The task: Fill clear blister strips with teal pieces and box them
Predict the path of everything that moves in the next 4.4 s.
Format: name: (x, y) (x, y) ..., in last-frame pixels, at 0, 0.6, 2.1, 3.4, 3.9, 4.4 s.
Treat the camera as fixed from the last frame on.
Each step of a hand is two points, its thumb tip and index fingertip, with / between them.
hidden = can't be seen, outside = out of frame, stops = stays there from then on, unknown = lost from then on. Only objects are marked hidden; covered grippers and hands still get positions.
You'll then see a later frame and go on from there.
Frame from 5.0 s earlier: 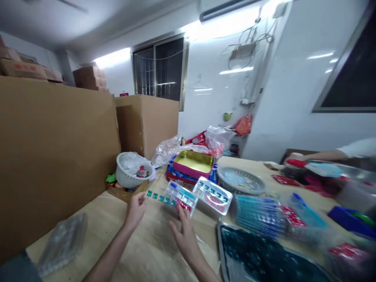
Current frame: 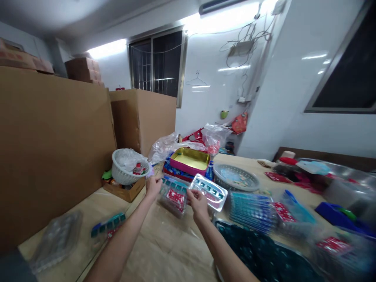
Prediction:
clear blister strip with teal pieces: (176, 186) (109, 222) (108, 223) (108, 223) (108, 223) hidden
clear tray with red card and blue tool: (175, 193) (109, 229) (109, 229) (109, 229) (109, 229) hidden
clear blister strip with teal pieces: hidden hidden outside (179, 192) (174, 188) (114, 212)
clear tray with red card and blue tool: hidden (176, 197) (176, 197) (177, 196) (173, 194) (113, 220)
left hand: (160, 181)/(161, 181) (88, 233)/(87, 231) (173, 270)/(180, 258) (164, 183)/(165, 186) (161, 183)/(161, 183) (94, 220)/(92, 215)
right hand: (187, 188)/(189, 192) (121, 216)/(123, 216) outside/(218, 280) (187, 201)/(191, 200) (184, 197)/(187, 196) (130, 208)/(130, 208)

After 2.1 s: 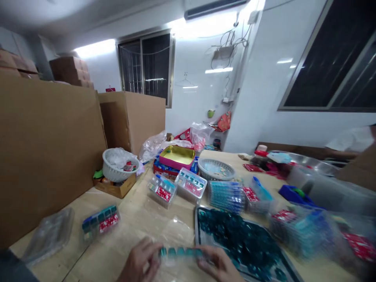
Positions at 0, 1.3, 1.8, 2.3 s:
clear blister strip with teal pieces: (181, 253) (166, 185) (161, 182) (106, 206)
clear tray with red card and blue tool: (163, 189) (164, 188) (160, 186) (106, 212)
left hand: (155, 241)/(161, 233) (153, 178)/(154, 180) (150, 178)/(150, 178) (87, 213)/(85, 209)
right hand: (194, 250)/(192, 247) (172, 191)/(176, 190) (169, 187)/(172, 187) (121, 201)/(121, 201)

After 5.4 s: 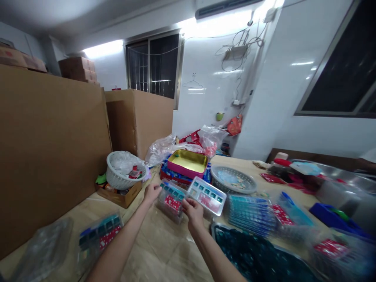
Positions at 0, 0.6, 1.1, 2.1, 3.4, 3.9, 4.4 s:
clear blister strip with teal pieces: (173, 192) (100, 225) stops
clear tray with red card and blue tool: (172, 197) (102, 233) stops
left hand: (160, 188)/(160, 188) (80, 237)/(76, 233) outside/(176, 277) unknown
right hand: (183, 199)/(185, 200) (118, 215)/(119, 218) (188, 275)/(184, 269) unknown

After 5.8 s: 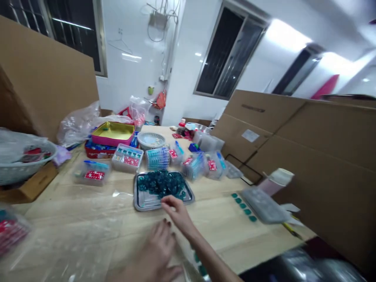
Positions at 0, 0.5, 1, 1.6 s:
clear blister strip with teal pieces: (200, 266) (176, 256) (94, 203) (91, 162)
left hand: (176, 268)/(175, 236) outside (87, 204)/(88, 192) (86, 161)/(85, 161)
right hand: (160, 205)/(158, 205) (188, 245)/(179, 233) unknown

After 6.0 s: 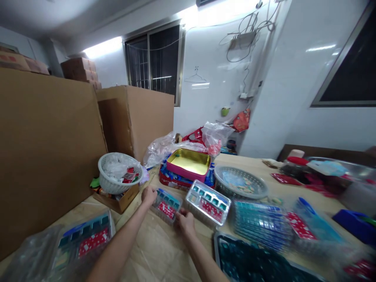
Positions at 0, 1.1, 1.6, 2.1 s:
clear blister strip with teal pieces: (168, 200) (78, 232) (78, 233) (73, 225)
clear tray with red card and blue tool: (166, 205) (79, 240) (78, 242) (73, 233)
left hand: (155, 192)/(156, 195) (54, 239)/(55, 238) (60, 239)/(69, 253) (50, 237)/(65, 245)
right hand: (174, 209)/(179, 212) (101, 218)/(105, 224) (102, 222)/(107, 230) (100, 213)/(94, 229)

